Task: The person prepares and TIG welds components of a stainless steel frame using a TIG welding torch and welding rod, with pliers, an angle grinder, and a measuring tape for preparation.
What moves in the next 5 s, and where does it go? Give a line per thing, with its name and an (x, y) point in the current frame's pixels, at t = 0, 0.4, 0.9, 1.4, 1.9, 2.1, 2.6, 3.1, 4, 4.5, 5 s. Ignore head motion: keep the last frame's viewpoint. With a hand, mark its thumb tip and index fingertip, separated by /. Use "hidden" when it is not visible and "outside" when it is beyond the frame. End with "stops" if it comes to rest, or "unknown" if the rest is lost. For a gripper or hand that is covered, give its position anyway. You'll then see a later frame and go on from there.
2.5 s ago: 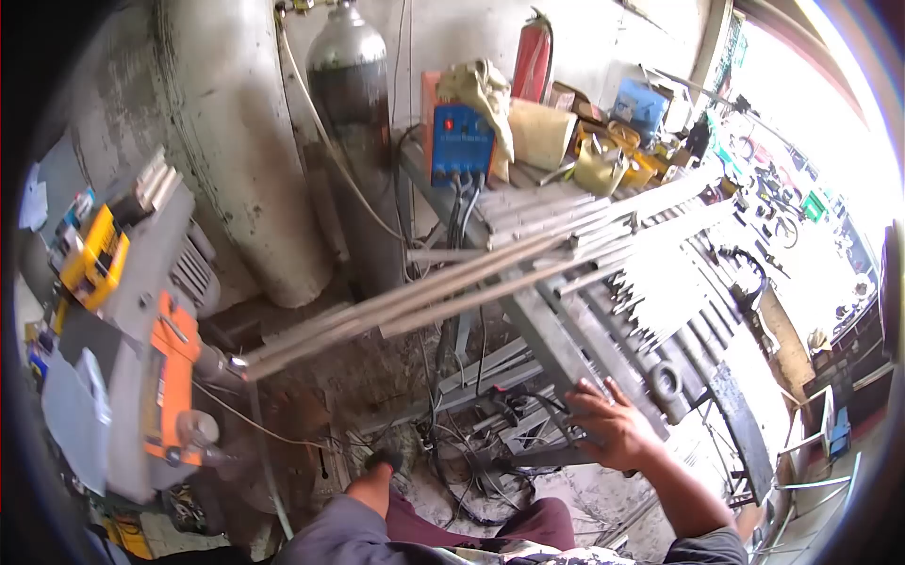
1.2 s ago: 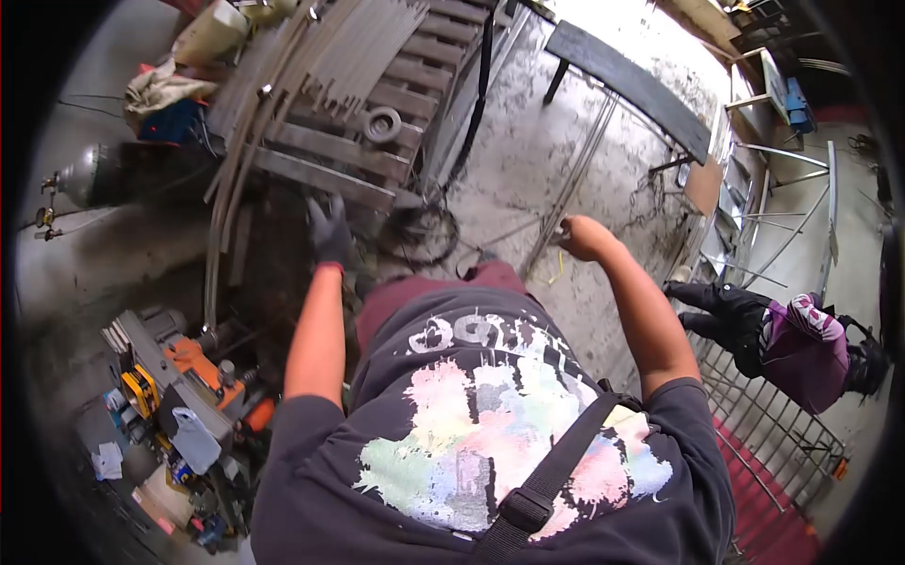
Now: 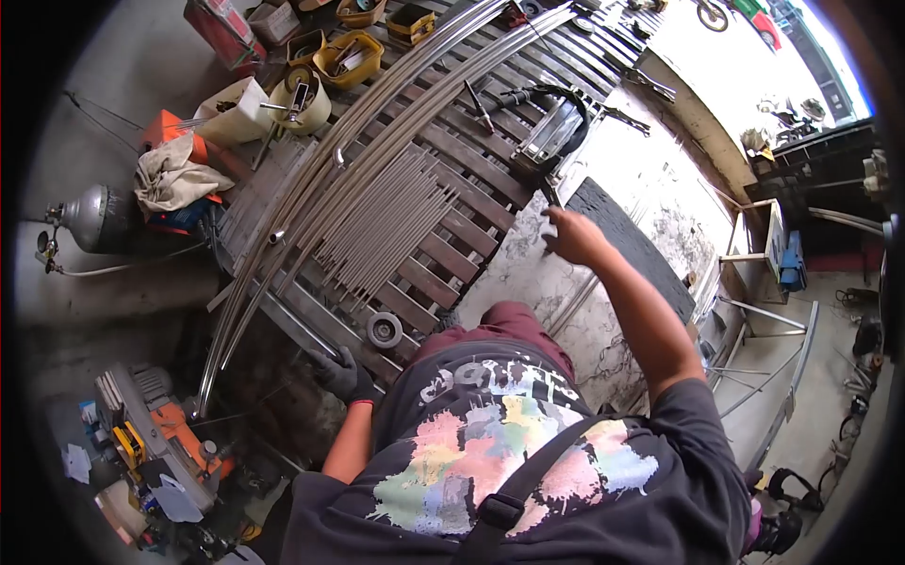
black TIG welding torch: (498, 102) (498, 102) (496, 94) (543, 9) (544, 41) (561, 104) (603, 146) (520, 134) (587, 151) (626, 166) (658, 168)
left hand: (339, 350)/(307, 349) (353, 408)/(326, 420) (448, 458)/(440, 476) (387, 444)/(368, 459) (183, 457)/(170, 452) (90, 385)/(89, 384) (45, 277)/(45, 293) (45, 262)/(50, 274) (45, 264)/(52, 273) (46, 263)/(51, 274) (52, 268)/(51, 286)
right hand: (547, 237)/(546, 220) (526, 102)/(516, 80) (525, 84)/(503, 79) (573, 25)/outside (575, 62)/(565, 21) (588, 125)/(581, 84) (619, 172)/(633, 147) (551, 165)/(545, 122) (595, 197)/(597, 172) (638, 230)/(642, 207) (650, 222)/(647, 193)

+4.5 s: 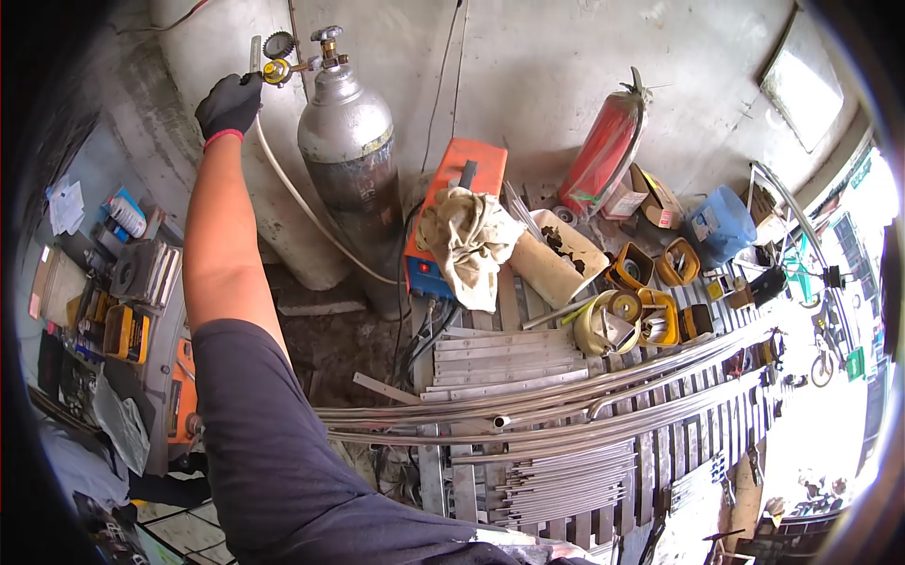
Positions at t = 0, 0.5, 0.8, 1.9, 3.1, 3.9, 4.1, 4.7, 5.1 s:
black TIG welding torch: (717, 549) (728, 559) outside (752, 562) (756, 455) (726, 451) (721, 454) stops
left hand: (258, 76)/(245, 95) (256, 94)/(230, 102) (331, 258)/(296, 227) outside/(644, 551) outside (642, 517)/(636, 519) (631, 514)/(622, 516) (618, 490)/(611, 486) (679, 506)/(685, 500)
right hand: outside outside outside outside/(762, 558) (758, 471)/(759, 454) (729, 463)/(724, 454) (725, 467)/(723, 452) stops

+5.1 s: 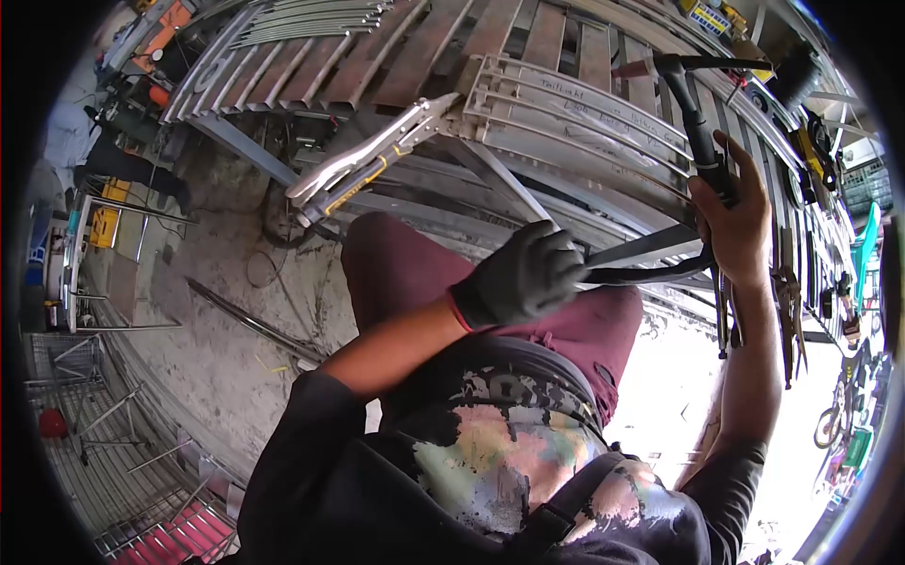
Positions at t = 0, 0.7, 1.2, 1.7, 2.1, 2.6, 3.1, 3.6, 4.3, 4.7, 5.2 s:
black TIG welding torch: (696, 127) hidden hidden (725, 25) (704, 38) (829, 122) (760, 152) (754, 141) (756, 84) (718, 80) (669, 86)
left hand: (565, 291)/(582, 267) (674, 154)/(648, 92) (672, 175)/(637, 82) (664, 141)/(621, 62) (469, 176)/(459, 47) (428, 84)/(454, 44) (451, 86)/(465, 55) (470, 69)/(483, 60) (552, 61)/(565, 86) (547, 71)/(566, 88) (499, 32)/(532, 5)

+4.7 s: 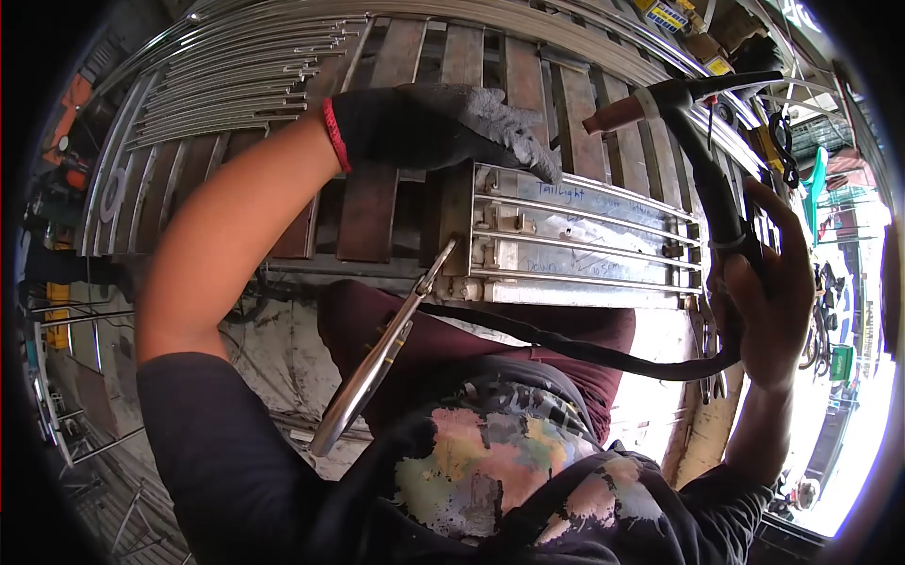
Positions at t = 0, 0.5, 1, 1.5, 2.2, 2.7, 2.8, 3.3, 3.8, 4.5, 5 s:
black TIG welding torch: (707, 177) (648, 172) (629, 176) (659, 167) (634, 180) (630, 185) (628, 186) (628, 186) (628, 187) (655, 188) (865, 305)
left hand: (511, 163)/(530, 166) (452, 114)/(491, 73) (493, 89)/(530, 69) (495, 25)/(537, 23) (441, 104)/(485, 86) (448, 114)/(496, 88) (456, 106)/(497, 86) (449, 111)/(497, 99) (445, 107)/(492, 86) (467, 112)/(506, 91) (551, 156)/(552, 116)
right hand: (731, 259)/(752, 185) (680, 247)/(694, 176) (667, 240)/(679, 172) (680, 230)/(704, 158) (672, 246)/(691, 171) (664, 252)/(680, 178) (663, 251)/(678, 177) (665, 253)/(678, 181) (662, 254)/(667, 187) (687, 265)/(721, 190) (843, 337)/(873, 312)

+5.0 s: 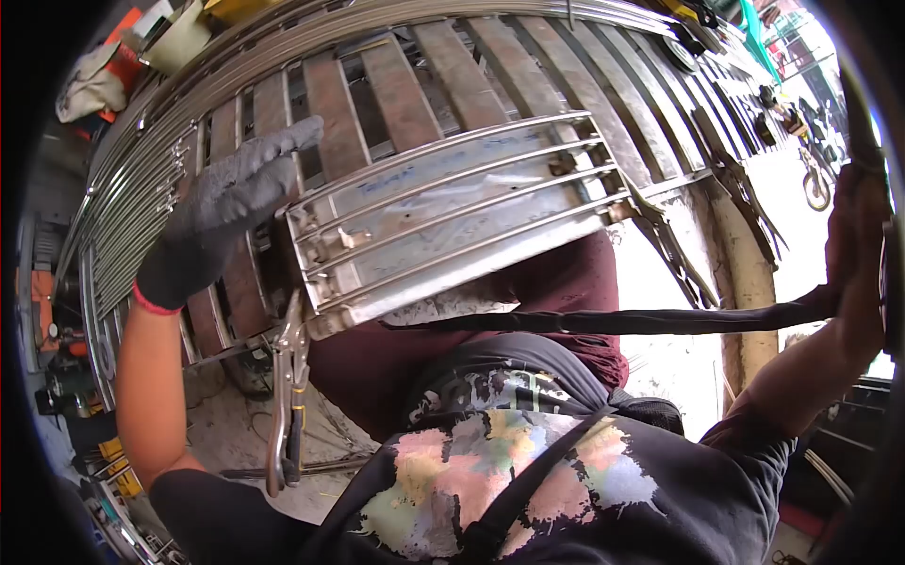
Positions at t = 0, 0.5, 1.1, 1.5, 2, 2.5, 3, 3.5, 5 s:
black TIG welding torch: hidden (826, 99) (793, 99) (742, 85) (676, 77) (634, 87) (629, 95) (622, 99) (650, 81)
left hand: (294, 199)/(310, 142) (488, 216)/(430, 118) (511, 162)/(412, 133) (505, 180)/(435, 116) (530, 180)/(481, 91) (523, 200)/(479, 109) (529, 203)/(468, 110) (546, 205)/(465, 116) (534, 202)/(473, 111)

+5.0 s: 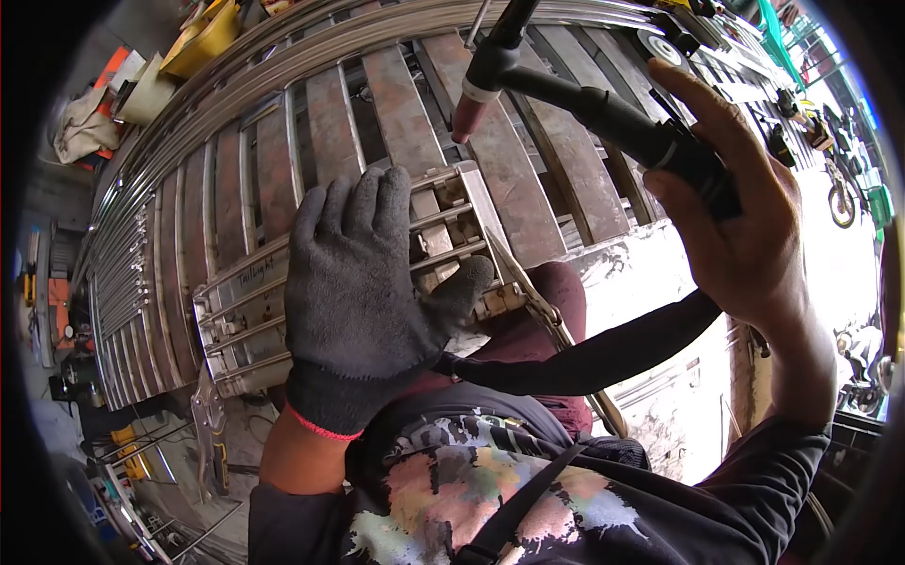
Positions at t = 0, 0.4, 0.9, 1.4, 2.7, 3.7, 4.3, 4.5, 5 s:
black TIG welding torch: (597, 107) (583, 128) (567, 138) (622, 169) (581, 220) (569, 218) (574, 219) (580, 216) (572, 217)
left hand: (471, 264)/(395, 169) (459, 265)/(398, 168) (463, 265)/(403, 169) (479, 265)/(392, 169) (496, 280)/(395, 177) (499, 283)/(393, 173) (496, 278)/(395, 176) (500, 280)/(396, 172) (492, 273)/(400, 175)
right hand: (659, 177)/(657, 70) (645, 182)/(634, 98) (637, 195)/(618, 110) (670, 244)/(705, 166) (609, 280)/(637, 229) (600, 274)/(618, 220) (601, 277)/(633, 223) (602, 277)/(644, 223) (600, 275)/(618, 217)

